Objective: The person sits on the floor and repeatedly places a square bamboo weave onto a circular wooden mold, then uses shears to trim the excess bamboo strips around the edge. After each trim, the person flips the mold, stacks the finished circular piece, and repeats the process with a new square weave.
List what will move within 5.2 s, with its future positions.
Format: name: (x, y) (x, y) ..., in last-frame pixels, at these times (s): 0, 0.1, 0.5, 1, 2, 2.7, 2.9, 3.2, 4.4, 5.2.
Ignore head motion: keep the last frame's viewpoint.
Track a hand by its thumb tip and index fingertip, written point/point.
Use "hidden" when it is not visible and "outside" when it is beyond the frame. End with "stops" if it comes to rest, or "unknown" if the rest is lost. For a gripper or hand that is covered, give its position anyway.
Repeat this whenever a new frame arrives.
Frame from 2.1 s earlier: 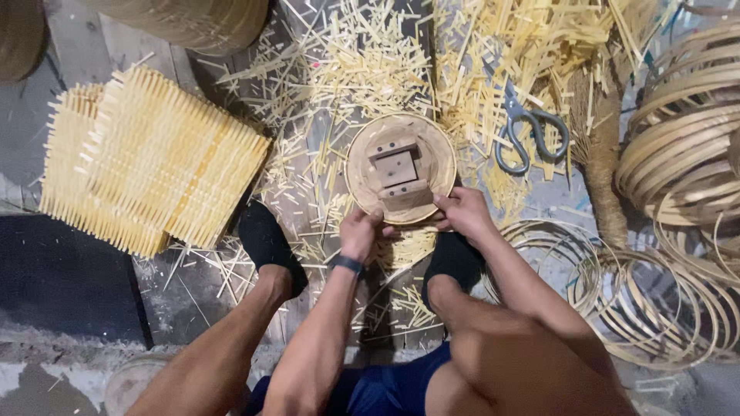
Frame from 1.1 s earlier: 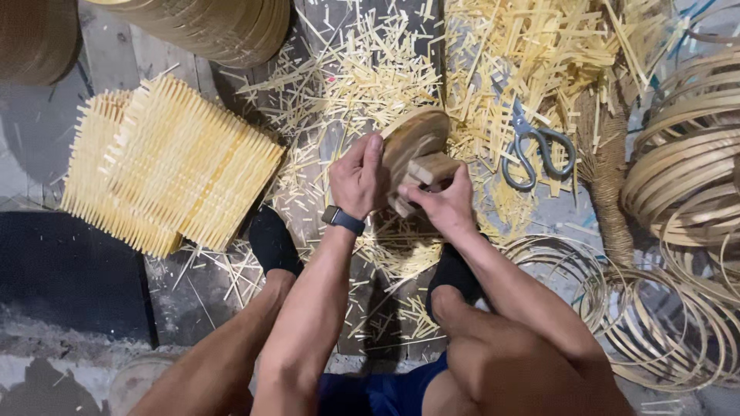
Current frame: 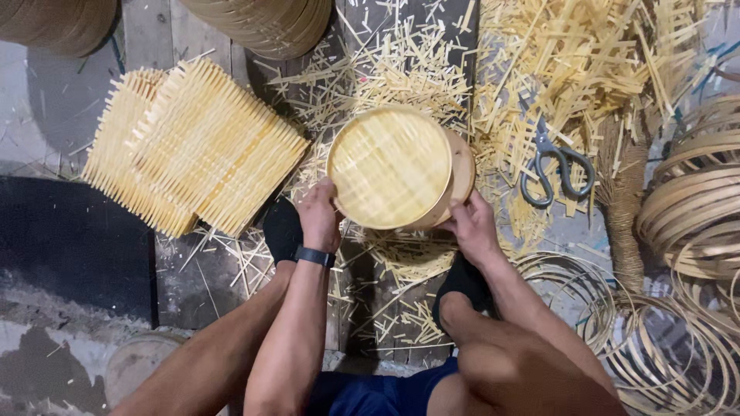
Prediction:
round wooden mold: (432, 178) (426, 176) (420, 169) (411, 161) (411, 161) (411, 161) (411, 161) (411, 161) (411, 161) hidden
round woven bamboo tray: (390, 168) (395, 162) (407, 160) outside outside hidden hidden hidden hidden hidden
woven bamboo sheet: (217, 147) (217, 147) (217, 147) (217, 147) (217, 147) (207, 133) (183, 91) (219, 136) (272, 121) (410, 149)
left hand: (328, 182)/(337, 187) (342, 190)/(345, 192) (381, 218)/(368, 193) (289, 74)/(310, 42) outside (236, 168)/(236, 158) (186, 124)/(185, 115) (273, 191)/(239, 148) (251, 193)/(272, 155) (351, 160)/(343, 160)
right hand: (446, 199)/(447, 180) (445, 201)/(442, 185) (476, 218)/(475, 203) (474, 221)/(471, 211) (472, 214)/(469, 207) (469, 211)/(467, 205) (469, 212)/(467, 206) (469, 211)/(467, 206) (483, 194)/(475, 190) (466, 171)/(470, 161)

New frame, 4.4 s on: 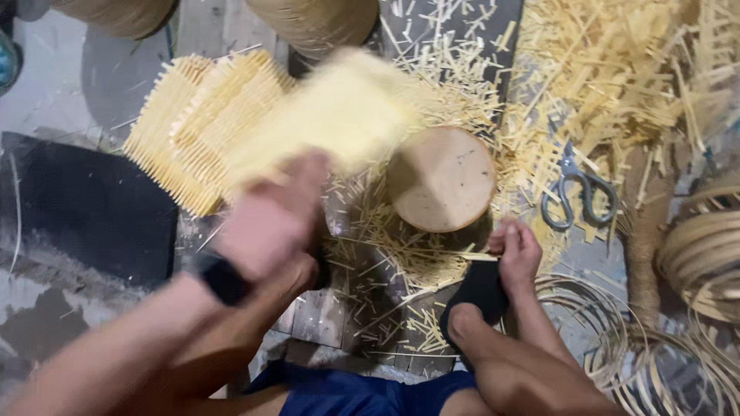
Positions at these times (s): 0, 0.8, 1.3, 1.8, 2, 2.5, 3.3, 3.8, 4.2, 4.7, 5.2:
woven bamboo sheet: (324, 129) (443, 172) (459, 179) stops
thin bamboo hoop: hidden hidden hidden outside outside outside (465, 205) (457, 176) (459, 180) stops
left hand: (291, 195)/(318, 161) (381, 175)/(373, 173) (357, 158)/(340, 146) (339, 156)/(325, 142) (338, 153)/(325, 138) (579, 285)/(606, 254) (387, 130)/(386, 157) (377, 133)/(385, 150) (402, 172)/(398, 163) (406, 171)/(398, 165) (407, 177)/(401, 171)
right hand: (509, 225)/(500, 220) (495, 201)/(499, 192) outside outside outside outside (576, 157)/(583, 217) (565, 167)/(541, 194) (519, 186)/(527, 180) (517, 184)/(523, 178) (518, 190)/(522, 186)

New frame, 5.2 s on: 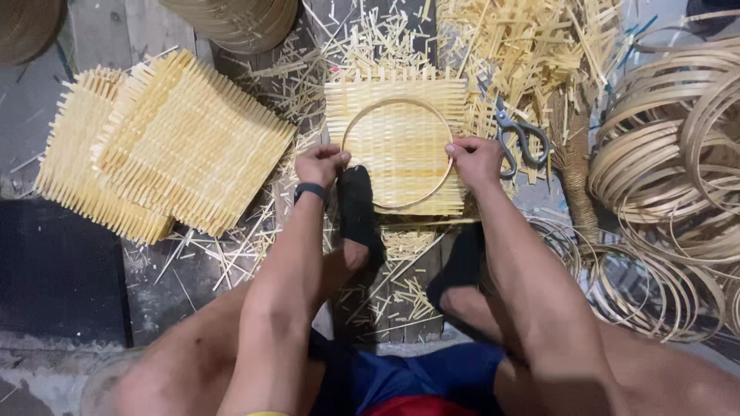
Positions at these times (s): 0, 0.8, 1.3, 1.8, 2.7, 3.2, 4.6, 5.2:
round wooden mold: hidden hidden hidden hidden hidden (403, 151) (397, 162) (404, 166)
woven bamboo sheet: (395, 144) (398, 129) (396, 122) (397, 132) (404, 132) (400, 153) (398, 170) (405, 170)
thin bamboo hoop: (397, 154) (400, 140) (396, 133) (395, 142) (402, 138) hidden hidden hidden
metal shears: (513, 131) (513, 131) (513, 131) (513, 131) (513, 131) (513, 131) (471, 171) (474, 163)
left hand: (347, 154)/(340, 150) (386, 90)/(386, 82) (388, 72)/(385, 81) (389, 80)/(381, 82) (359, 111)/(359, 111) (379, 188)/(383, 163) (416, 170)/(384, 135) (413, 182)/(395, 136)
right hand: (449, 147)/(452, 143) (367, 203)/(368, 154) (392, 119)/(398, 97) (415, 65)/(406, 78) (419, 50)/(420, 48) (503, 165)/(511, 159) (465, 194)/(487, 172) (484, 179)/(486, 167)

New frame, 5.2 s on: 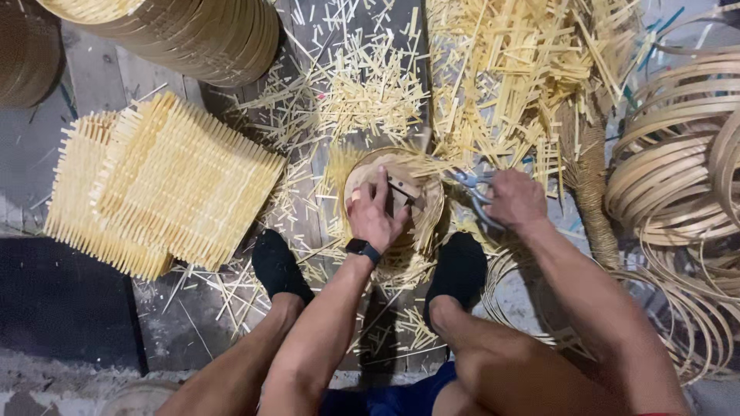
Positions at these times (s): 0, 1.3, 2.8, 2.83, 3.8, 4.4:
metal shears: (474, 187) (456, 179) (466, 173) (466, 173) (468, 173) (448, 178)
left hand: (406, 211)/(381, 166) (410, 237)/(385, 176) (417, 217)/(378, 175) (416, 217)/(381, 178) (404, 234)/(373, 173) (391, 245)/(387, 178)
right hand: (490, 201)/(494, 185) (466, 184)/(473, 164) (477, 188)/(491, 171) (474, 189)/(488, 172) (472, 188)/(488, 160) (464, 191)/(472, 166)

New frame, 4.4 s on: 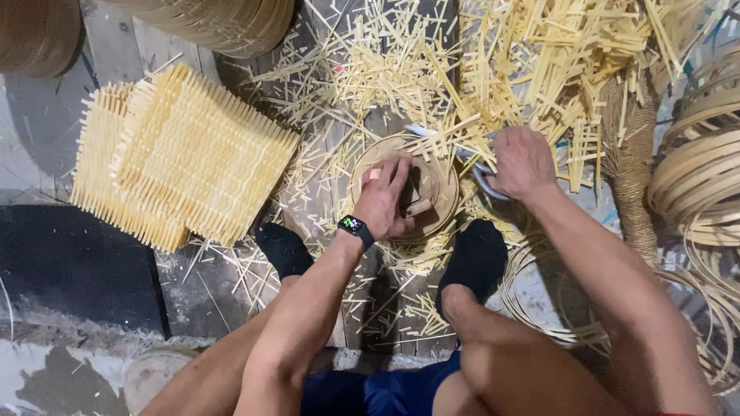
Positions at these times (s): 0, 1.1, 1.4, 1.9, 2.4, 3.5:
round wooden mold: (405, 186) (414, 198) (420, 196) (420, 199) (424, 199) (432, 177)
woven bamboo sheet: (405, 186) (414, 198) (420, 196) (420, 199) (424, 199) (420, 164)
thin bamboo hoop: hidden (414, 198) (420, 196) (420, 199) (424, 199) (423, 165)
metal shears: (474, 157) (545, 117) (551, 122) stops
left hand: (408, 227)/(407, 156) (393, 152)/(378, 134) (410, 149)/(404, 141) (372, 183)/(362, 192) (374, 194)/(367, 192) (389, 203)/(376, 179)
right hand: (491, 172)/(502, 145) (520, 149)/(531, 139) (461, 177)/(467, 176) (467, 203)/(476, 195) (470, 206)/(471, 196) (428, 202)/(471, 162)

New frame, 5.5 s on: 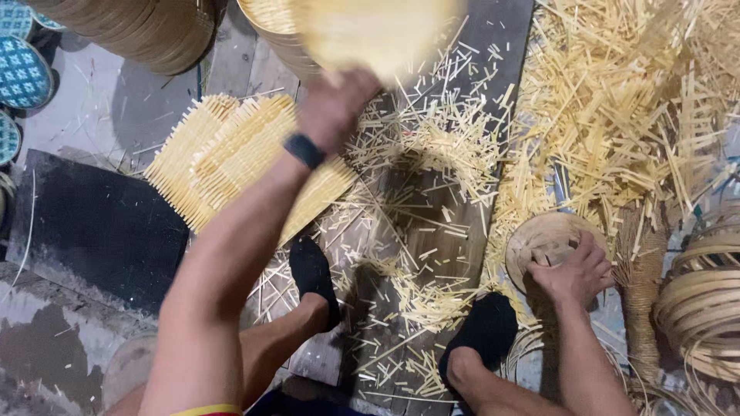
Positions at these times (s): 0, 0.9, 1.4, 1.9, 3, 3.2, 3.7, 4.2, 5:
round wooden mold: (555, 254) (537, 259) (537, 259) (537, 259) (440, 216) (428, 219) (428, 219) hidden hidden
woven bamboo sheet: (379, 23) (300, 15) (329, 30) (319, 28) hidden hidden hidden hidden hidden
thin bamboo hoop: (379, 23) (300, 15) (329, 30) (319, 28) hidden hidden hidden hidden hidden
woven bamboo sheet: (268, 171) (268, 171) (268, 171) (268, 171) (268, 171) (268, 171) (327, 168) (448, 220) (430, 222)
left hand: (355, 92)/(367, 92) (274, 27)/(264, 9) (263, 24)/(262, 35) (242, 27)/(244, 34) (401, 199)/(399, 191) (315, 206)/(312, 183) (335, 212)/(346, 199) (394, 222)/(376, 204) (361, 205)/(347, 196)
right hand: (530, 266)/(586, 234) (530, 199)/(569, 155) unknown

